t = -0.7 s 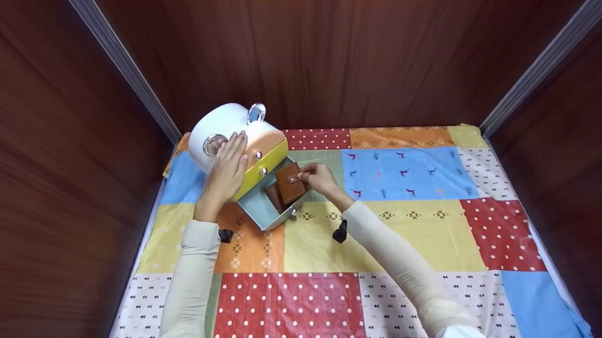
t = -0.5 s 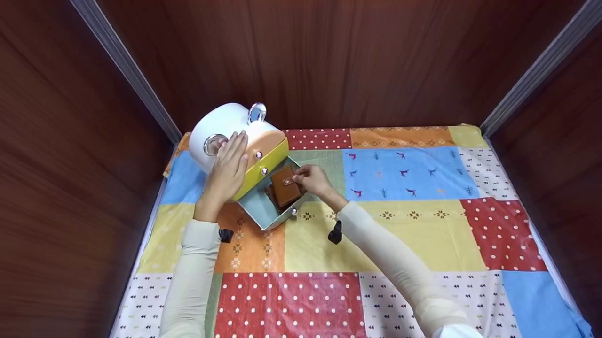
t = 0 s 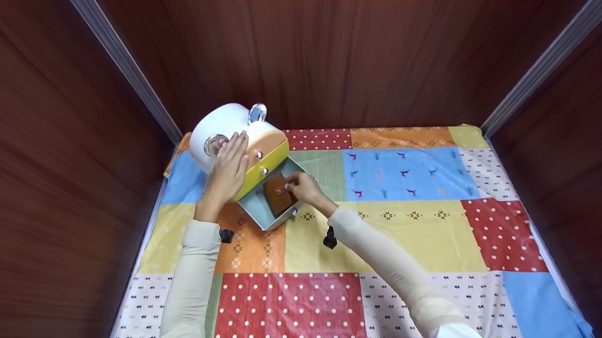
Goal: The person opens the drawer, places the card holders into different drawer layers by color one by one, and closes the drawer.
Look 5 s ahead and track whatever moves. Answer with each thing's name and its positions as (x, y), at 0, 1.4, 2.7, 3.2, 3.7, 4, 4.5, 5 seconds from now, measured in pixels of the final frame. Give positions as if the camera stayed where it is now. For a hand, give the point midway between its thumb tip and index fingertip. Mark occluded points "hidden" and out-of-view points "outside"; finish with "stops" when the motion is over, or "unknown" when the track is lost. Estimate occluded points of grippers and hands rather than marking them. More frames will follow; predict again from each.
right hand: (290, 182) (294, 184) (302, 209) (299, 210) (300, 209) (298, 207) (294, 204) (290, 199)

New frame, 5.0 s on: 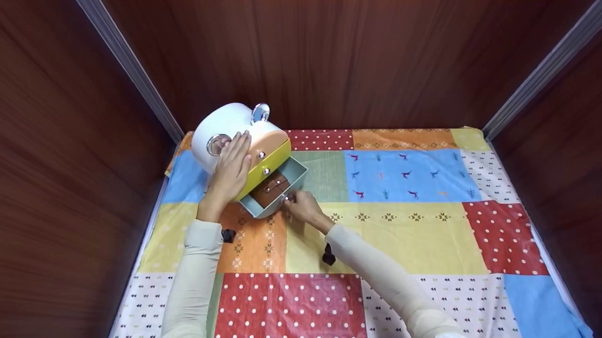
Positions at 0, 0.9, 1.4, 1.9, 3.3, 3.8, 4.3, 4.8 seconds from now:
right hand: (291, 199) (282, 192) (279, 189) (277, 186) (275, 186) (274, 182) (280, 180) (294, 179)

